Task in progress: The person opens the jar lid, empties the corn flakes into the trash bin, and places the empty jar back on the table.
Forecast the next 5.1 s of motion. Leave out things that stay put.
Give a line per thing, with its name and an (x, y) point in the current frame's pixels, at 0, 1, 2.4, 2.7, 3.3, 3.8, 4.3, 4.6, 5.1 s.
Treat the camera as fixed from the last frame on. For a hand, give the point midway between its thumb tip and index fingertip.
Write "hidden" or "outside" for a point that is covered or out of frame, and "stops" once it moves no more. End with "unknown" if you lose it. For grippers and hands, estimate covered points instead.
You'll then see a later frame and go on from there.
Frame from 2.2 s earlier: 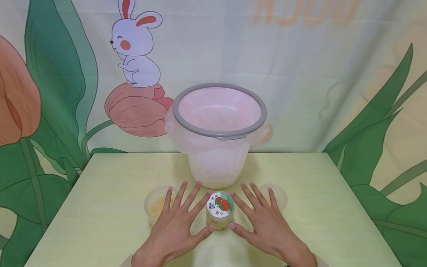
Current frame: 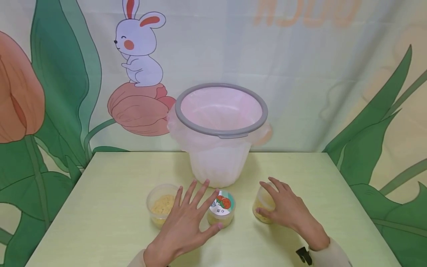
clear jar of corn flakes: (264, 205) (263, 200) (242, 183) (237, 185) (223, 189) (217, 192) (216, 193) (214, 192) (211, 191)
translucent round jar lid: (270, 197) (270, 192) (257, 179) (252, 180) (238, 184) (232, 187) (231, 187) stops
right hand: (249, 189) (251, 184) (238, 171) (233, 172) (220, 176) (214, 178) (212, 178) (216, 172) (214, 175)

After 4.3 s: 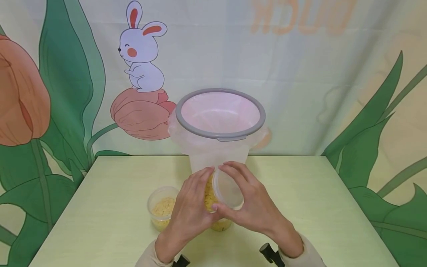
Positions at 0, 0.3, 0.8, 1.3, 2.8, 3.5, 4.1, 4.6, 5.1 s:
right hand: (211, 179) (215, 173) (213, 176) (212, 180) (218, 180) (215, 176) (213, 189) (214, 195) (216, 174)

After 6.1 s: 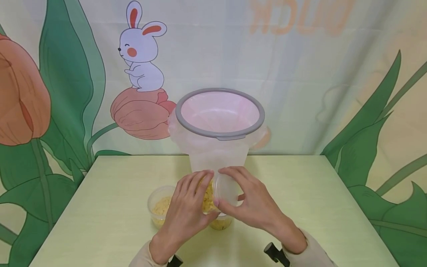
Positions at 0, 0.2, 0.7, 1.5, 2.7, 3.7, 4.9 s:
right hand: (212, 180) (212, 183) (214, 191) (215, 176) (212, 187) (215, 173) (218, 179)

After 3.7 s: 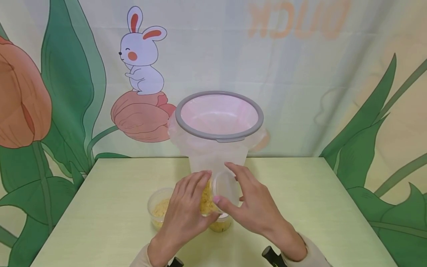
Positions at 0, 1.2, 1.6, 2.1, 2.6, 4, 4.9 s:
clear jar of corn flakes: (207, 195) (203, 193) (200, 189) (199, 188) (198, 187) (191, 184) (189, 180)
translucent round jar lid: (225, 191) (232, 191) (245, 188) (253, 195) (252, 203) (256, 215) (259, 218)
left hand: (210, 187) (206, 185) (201, 182) (199, 180) (197, 179) (192, 177) (189, 175)
right hand: (215, 175) (217, 181) (229, 180) (236, 185) (237, 192) (240, 206) (240, 194)

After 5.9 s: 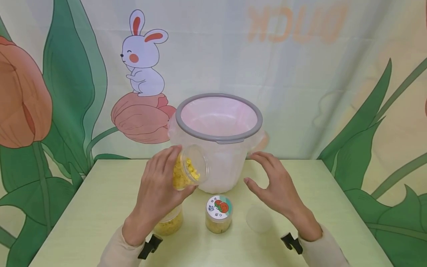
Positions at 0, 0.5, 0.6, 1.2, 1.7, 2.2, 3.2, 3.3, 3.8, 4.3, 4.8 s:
clear jar of corn flakes: (185, 168) (184, 159) (184, 157) (184, 151) (183, 144) (182, 136) (178, 125) (178, 123) (179, 115) (183, 108) (182, 106)
left hand: (187, 164) (186, 156) (186, 155) (185, 148) (184, 142) (183, 135) (180, 125) (180, 123) (181, 115) (183, 109) (183, 107)
right hand: (240, 164) (242, 143) (242, 140) (239, 127) (242, 118) (244, 112) (247, 115) stops

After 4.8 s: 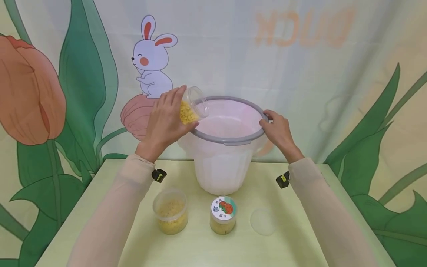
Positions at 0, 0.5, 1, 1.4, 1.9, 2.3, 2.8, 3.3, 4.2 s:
clear jar of corn flakes: (189, 108) (194, 104) (195, 103) (197, 104) (197, 104) (197, 104) (198, 105) stops
left hand: (190, 109) (195, 105) (196, 104) (197, 106) stops

